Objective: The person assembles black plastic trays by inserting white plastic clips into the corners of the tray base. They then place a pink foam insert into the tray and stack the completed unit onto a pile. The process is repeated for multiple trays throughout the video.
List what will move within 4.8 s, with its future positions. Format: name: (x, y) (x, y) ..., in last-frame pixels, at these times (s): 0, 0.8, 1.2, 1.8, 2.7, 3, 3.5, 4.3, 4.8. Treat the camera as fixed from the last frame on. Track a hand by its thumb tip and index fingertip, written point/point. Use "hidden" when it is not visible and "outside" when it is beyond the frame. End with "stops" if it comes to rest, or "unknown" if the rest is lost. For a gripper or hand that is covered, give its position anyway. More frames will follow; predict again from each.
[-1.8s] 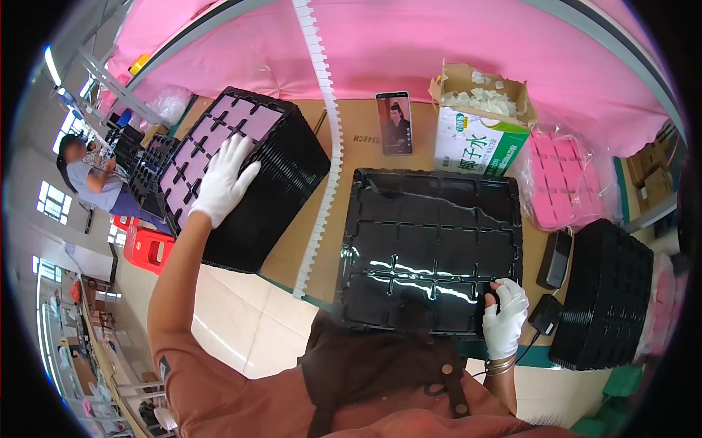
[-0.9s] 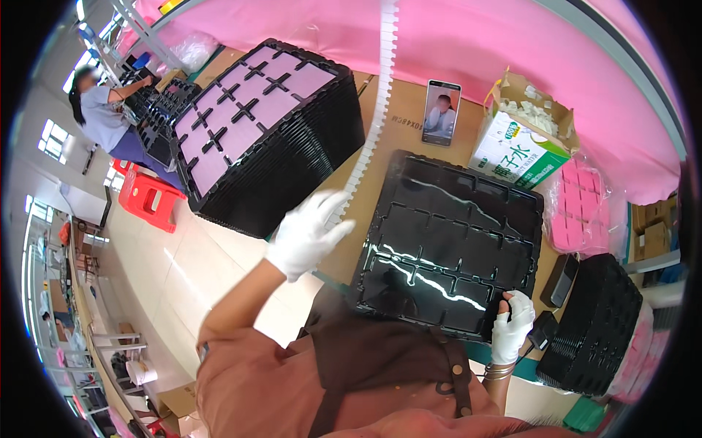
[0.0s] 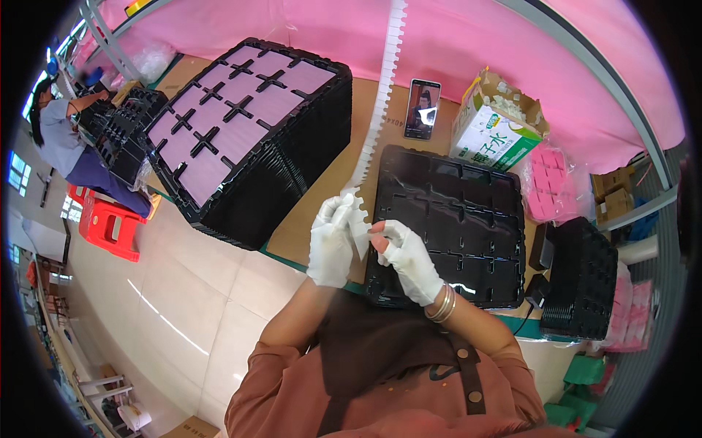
long white strip of tabs: (375, 126) (359, 128) (364, 132) (367, 125) (363, 148) (368, 142) (370, 130) (361, 122) (376, 123)
small white tab: hidden hidden hidden (389, 226) (397, 279) (398, 275) (398, 275) (398, 275) hidden
small white tab: hidden hidden hidden hidden hidden hidden (405, 262) (503, 199) (507, 195)
left hand: (347, 200)/(348, 200) (388, 226)/(387, 231) (390, 231)/(387, 236) (384, 223)/(384, 230) (386, 227)/(383, 234) (392, 229)/(391, 236) (388, 221)/(388, 212) (388, 234)/(382, 240) (420, 236)/(420, 236)
right hand: (370, 237)/(370, 233) (425, 173)/(420, 173) (405, 177)/(417, 167) (389, 235)/(393, 233) (400, 277)/(407, 267) (403, 243)/(409, 232) (419, 263)/(424, 263) (506, 198)/(512, 189) (422, 246)/(423, 241)

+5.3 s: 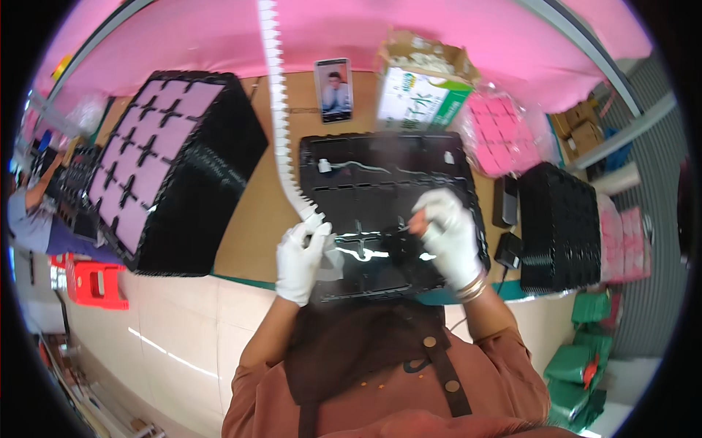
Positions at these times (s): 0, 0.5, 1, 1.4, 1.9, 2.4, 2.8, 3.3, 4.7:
long white strip of tabs: (281, 126) (279, 132) (280, 134) (280, 135) (280, 136) (280, 140) (282, 140) (281, 142) (274, 119)
small white tab: (404, 227) (465, 252) (467, 251) (466, 253) (467, 256) (465, 252) (467, 256) (467, 253) hidden
right hand: (418, 228)/(419, 225) (476, 249)/(474, 244) (480, 249)/(474, 239) (472, 253)/(472, 245) (478, 253)/(476, 251) (472, 250)/(473, 245) (478, 256)/(477, 251) (476, 252)/(474, 247) (466, 156)/(456, 154)

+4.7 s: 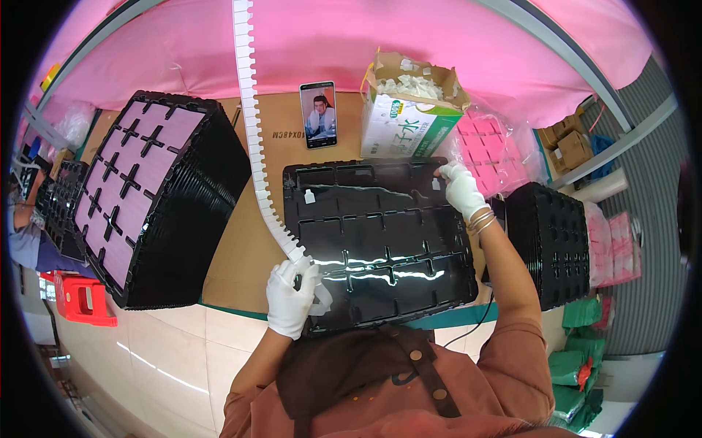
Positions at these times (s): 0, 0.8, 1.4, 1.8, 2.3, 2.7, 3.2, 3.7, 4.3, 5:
long white strip of tabs: (254, 148) (257, 153) (258, 157) (258, 159) (259, 157) (259, 159) (259, 154) (259, 155) (264, 160) (265, 166)
right hand: (450, 178)/(441, 177) (441, 184)/(441, 182) (441, 181)/(442, 178) (442, 177)/(441, 177) (437, 183)/(445, 182) (442, 171)/(439, 172) (435, 77)/(436, 75) (381, 140)/(375, 139) (323, 194)/(321, 188) (334, 178)/(332, 178)

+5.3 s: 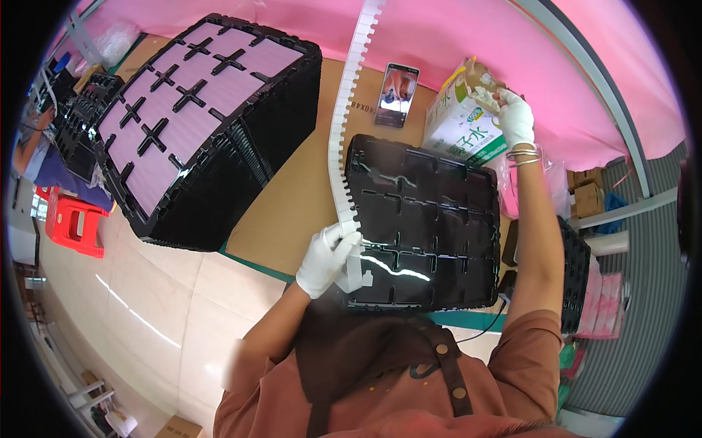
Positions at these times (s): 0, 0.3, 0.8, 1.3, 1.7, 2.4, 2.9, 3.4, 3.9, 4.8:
long white strip of tabs: (338, 129) (338, 142) (335, 148) (336, 152) (341, 131) (346, 101) stops
pink foam insert: (521, 186) (521, 186) (521, 186) (521, 186) (521, 186) (522, 175) (542, 187) (464, 245) (439, 236) (426, 228)
left hand: (355, 239)/(357, 232) (349, 232)/(355, 238) (353, 233)/(358, 235) (356, 235)/(359, 239) (345, 234)/(349, 234) (262, 237)/(255, 234) (382, 261)/(392, 265) (406, 238)/(399, 231) (400, 230)/(392, 193) (366, 216)/(352, 185)
right hand: (504, 104)/(499, 95) (400, 261)/(390, 258) (371, 277)/(376, 271) (385, 282)/(383, 283) (525, 95)/(520, 83) (498, 202)/(502, 199) (537, 225)/(534, 209) (423, 303)/(416, 298) (469, 237)/(484, 232) (479, 226)/(486, 228)

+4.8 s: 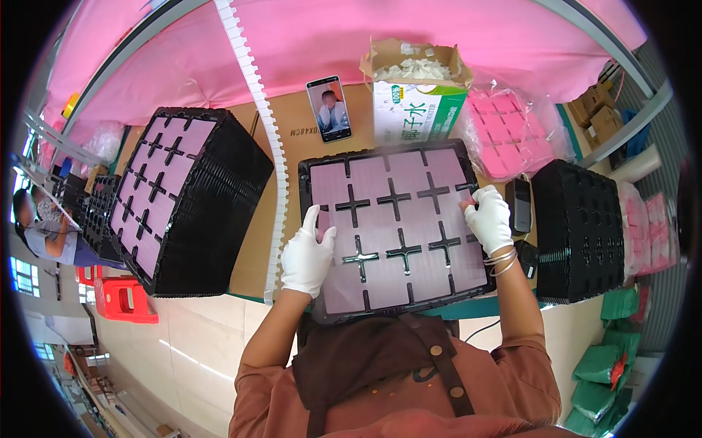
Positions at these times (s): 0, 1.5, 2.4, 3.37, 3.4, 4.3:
black plastic tray: (396, 227) (398, 226) (147, 200) (156, 187) stops
pink foam insert: (397, 227) (399, 226) (147, 200) (156, 187) stops
left hand: (333, 232)/(314, 208) (325, 268)/(304, 255) (122, 275)/(120, 266) (267, 269)/(243, 254) (285, 260)/(259, 243) (259, 263)/(257, 262)
right hand: (465, 204)/(475, 204) (490, 238)/(497, 234) (452, 261)/(449, 258) (413, 261)/(411, 256) (408, 264)/(405, 257) (337, 280)/(333, 276)

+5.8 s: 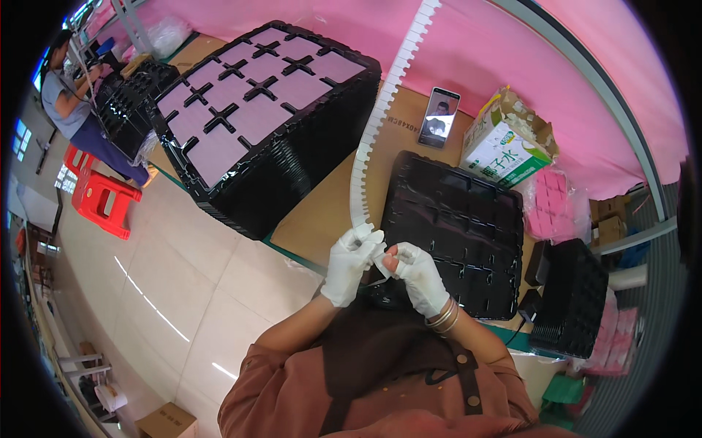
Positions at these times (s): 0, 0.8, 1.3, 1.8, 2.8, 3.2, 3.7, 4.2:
long white strip of tabs: (371, 131) (391, 128) (382, 136) (388, 143) (381, 147) (394, 134) (390, 127) (389, 126)
small white tab: (381, 258) (415, 183) stops
small white tab: hidden hidden hidden (393, 250) (399, 279) stops
small white tab: hidden hidden hidden hidden hidden (397, 266) (503, 213) (500, 214)
left hand: (376, 235)/(376, 231) (395, 243)/(395, 252) (376, 225)/(385, 226) (378, 213)/(388, 218) (389, 234)/(394, 233) (390, 225)/(395, 229) (395, 238)/(393, 241) (392, 235)/(389, 241)
right hand: (385, 258)/(386, 257) (417, 179)/(424, 176) (412, 221)/(421, 212) (400, 257)/(403, 255) (394, 253)/(399, 247) (409, 268)/(415, 266) (506, 213)/(508, 210) (499, 213)/(510, 209)

